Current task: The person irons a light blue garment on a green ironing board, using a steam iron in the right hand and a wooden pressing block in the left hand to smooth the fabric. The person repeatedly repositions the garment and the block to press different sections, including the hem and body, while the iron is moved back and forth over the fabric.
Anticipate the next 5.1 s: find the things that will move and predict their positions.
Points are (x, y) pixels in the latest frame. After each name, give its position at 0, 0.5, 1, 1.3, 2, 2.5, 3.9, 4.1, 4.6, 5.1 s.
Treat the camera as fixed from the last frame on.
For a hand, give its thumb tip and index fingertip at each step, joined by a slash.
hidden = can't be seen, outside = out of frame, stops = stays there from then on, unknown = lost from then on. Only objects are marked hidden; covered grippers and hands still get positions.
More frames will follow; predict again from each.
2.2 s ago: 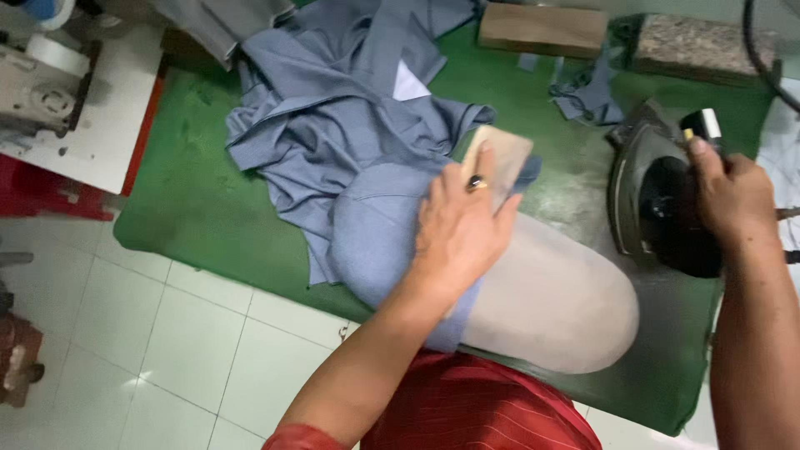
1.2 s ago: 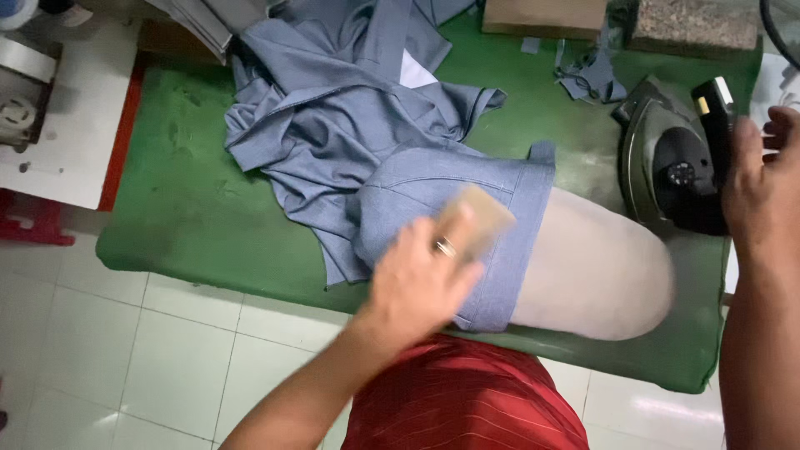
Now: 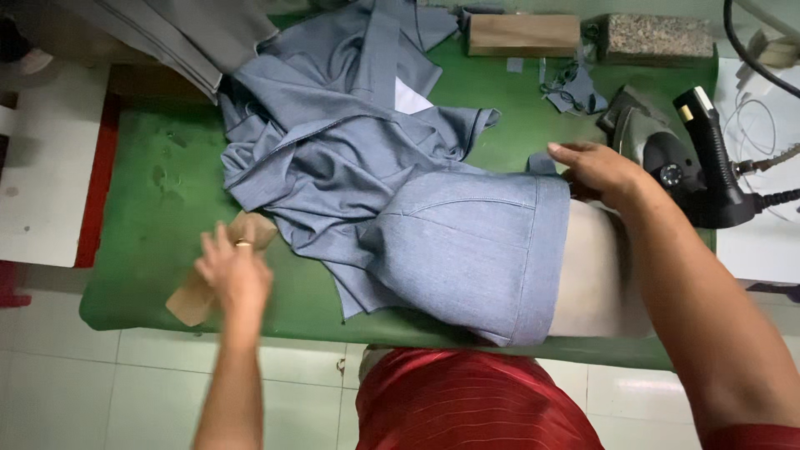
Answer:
steam iron with black handle: (681, 162) (681, 162) (681, 162) (681, 162) (681, 162) (681, 162) (681, 162) (681, 162) (681, 162) (732, 178)
light blue garment: (388, 169) (387, 177) (465, 141) (448, 158) (462, 167) (439, 162) (449, 165) (447, 166) (435, 171) (435, 171)
left hand: (273, 260)/(259, 232) (362, 294)/(360, 295) (468, 249)/(468, 198) (449, 266)/(449, 237) (289, 305)/(286, 293) (349, 245)/(360, 240) (552, 269)/(553, 246) (586, 273)/(586, 243) (641, 314)/(621, 264) (466, 280)/(452, 233)
right hand: (542, 150)/(558, 153) (536, 137)/(529, 124) outside (715, 312)/(718, 300) (610, 349)/(599, 328) (557, 250)/(596, 206) (722, 258)/(721, 246) (614, 273)/(610, 263) (769, 233)/(749, 275) (714, 140)/(727, 160)

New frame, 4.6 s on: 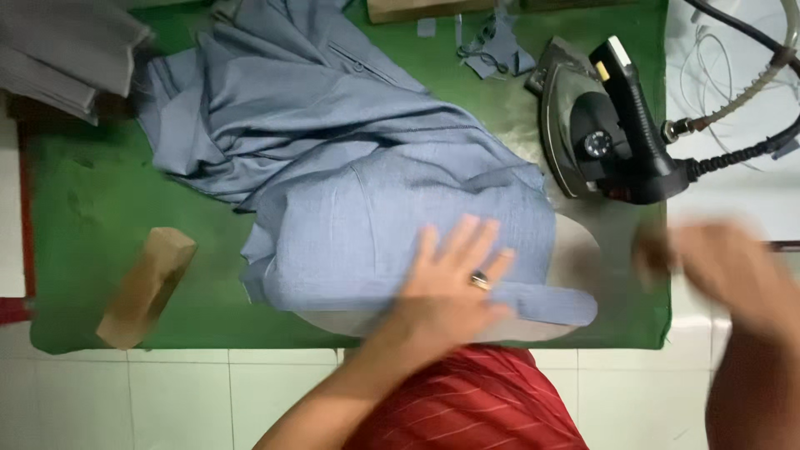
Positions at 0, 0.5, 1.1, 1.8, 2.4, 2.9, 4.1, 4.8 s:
steam iron with black handle: (606, 131) (630, 148) (465, 311) (307, 321) (335, 342) (440, 338) (475, 353) (403, 313)
left hand: (527, 321)/(511, 263) (352, 294)/(333, 244) (346, 286)/(341, 241) (264, 331)/(247, 312) (607, 324)/(586, 283) (602, 326)/(607, 295) (309, 287)/(300, 223) (278, 263)/(290, 218)
right hand: (675, 215)/(660, 261) (631, 98)/(652, 118) (425, 324)/(480, 302) (232, 353)/(303, 315) (255, 373)/(322, 308) (344, 343)/(410, 287) (415, 346)/(482, 324) (324, 283)/(395, 275)

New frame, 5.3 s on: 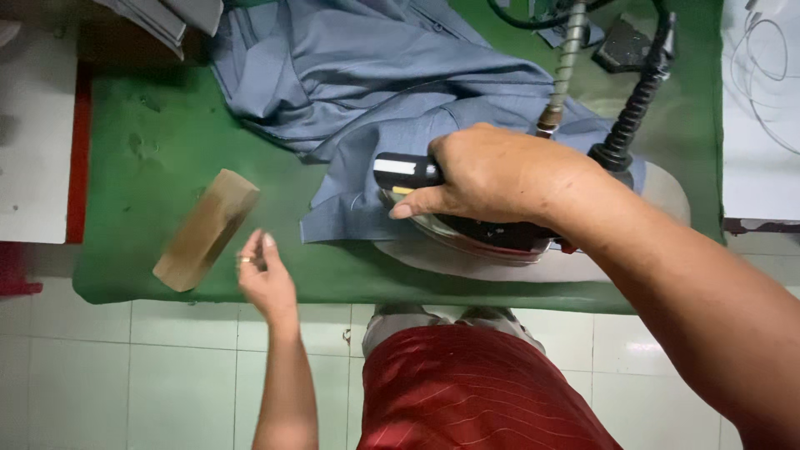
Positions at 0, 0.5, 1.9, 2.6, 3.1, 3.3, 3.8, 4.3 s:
steam iron with black handle: (481, 219) (459, 248) (655, 246) (723, 273) (677, 241) (653, 216) (612, 196) (580, 165)
light wooden pressing block: (206, 230) (203, 225) (470, 216) (501, 219) (468, 240) (439, 210) (402, 221) (355, 211)
left hand: (265, 245)/(259, 235) (243, 221)/(220, 186) (496, 265)/(542, 247) (522, 262)/(568, 240) (491, 283)/(536, 265) (469, 251)/(507, 219) (429, 261)/(464, 231) (386, 231)/(395, 182)
right hand: (391, 221)/(461, 200) (366, 293)/(417, 253) (616, 194)/(664, 210) (686, 227)/(717, 244) (617, 204)/(656, 209) (588, 169)/(628, 170) (536, 180)/(581, 171) (499, 119)/(552, 139)

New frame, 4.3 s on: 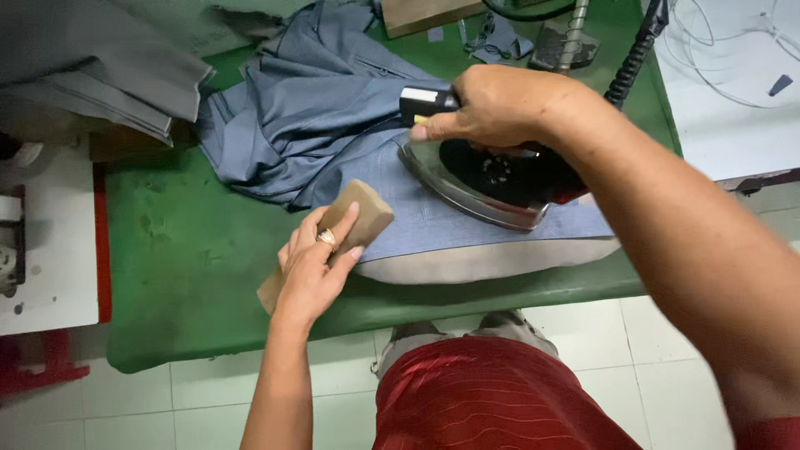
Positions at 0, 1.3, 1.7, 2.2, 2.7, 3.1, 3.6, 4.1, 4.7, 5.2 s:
steam iron with black handle: (494, 169) (566, 223) (599, 252) (664, 280) (684, 287) (637, 206) (600, 200) (591, 252) (487, 246) (480, 215)
light wooden pressing block: (325, 246) (330, 225) (395, 235) (448, 228) (462, 222) (421, 222) (395, 232) (374, 239) (325, 254) (336, 247)
left hand: (358, 259)/(357, 214) (353, 246)/(345, 204) (432, 272)/(459, 230) (486, 268)/(515, 225) (499, 265)/(529, 217) (458, 262)/(483, 214) (432, 268)/(452, 217) (413, 274)/(428, 227) (357, 284)/(359, 238) (372, 281)/(377, 238)
right hand: (411, 146)/(469, 151) (509, 196)/(561, 197) (549, 237)/(596, 231) (618, 262)/(657, 276) (645, 249)/(683, 280) (567, 155)/(618, 185) (524, 172)/(575, 181) (547, 309)/(575, 276) (423, 251)/(480, 248) (419, 186)/(477, 187)

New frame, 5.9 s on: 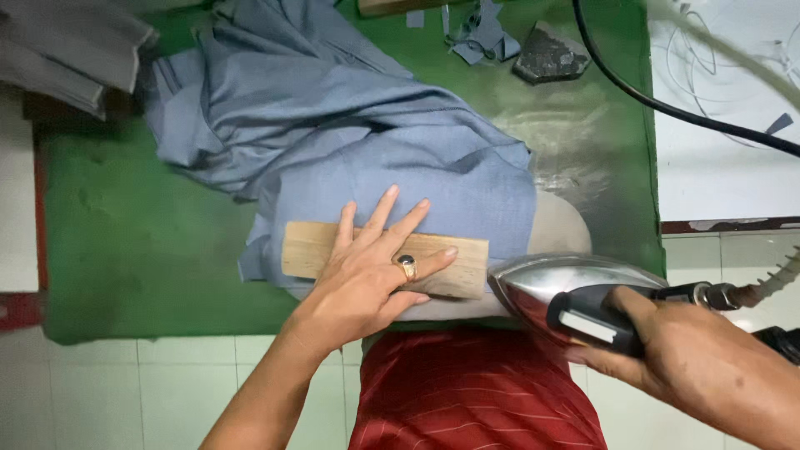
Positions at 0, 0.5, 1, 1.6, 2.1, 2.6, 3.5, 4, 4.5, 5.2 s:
steam iron with black handle: (600, 310) (653, 308) (709, 292) (481, 215) (386, 219) (528, 211) (690, 252) (575, 282) (420, 285) (585, 290)
light wooden pressing block: (385, 259) (453, 271) (516, 279) (555, 318) (562, 307) (431, 352) (477, 222) (311, 261) (263, 255) (353, 276)
left hand: (425, 304)/(457, 263) (480, 320)/(526, 278) (546, 318)/(586, 275) (607, 328)/(629, 316) (614, 338)/(627, 318) (482, 367)/(492, 325) (512, 260)/(547, 208) (356, 285)/(359, 236) (314, 267)/(302, 217) (401, 313)/(426, 276)
right hand: (577, 365)/(618, 326) (645, 370)/(676, 326) (702, 299)/(718, 274) (411, 250)/(463, 205) (304, 272)/(364, 213) (467, 224)/(520, 185) (667, 239)/(696, 237) (535, 314)/(587, 287) (339, 353)/(395, 307) (551, 278)/(606, 281)

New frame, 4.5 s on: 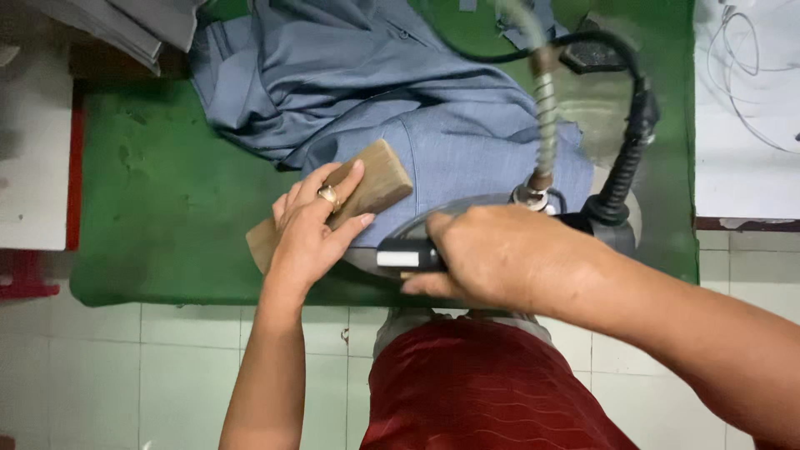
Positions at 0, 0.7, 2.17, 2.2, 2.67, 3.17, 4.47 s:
steam iron with black handle: (481, 244) (642, 257) (649, 86) (651, 85) (658, 82) stops
light wooden pressing block: (329, 206) (430, 223) (464, 214) (447, 213) (378, 192) (285, 189) (200, 228)
left hand: (371, 225)/(363, 176) (459, 272)/(489, 235) (497, 257)/(515, 207) (482, 252)/(496, 205) (407, 232)/(418, 181) (307, 225)/(300, 177) (325, 223)/(318, 218)
right hand: (411, 296)/(463, 259) (622, 235)/(671, 244) (648, 29)/outside (657, 26)/outside (367, 152)/(411, 137) (636, 208)/(710, 166) (690, 222)/(703, 213)

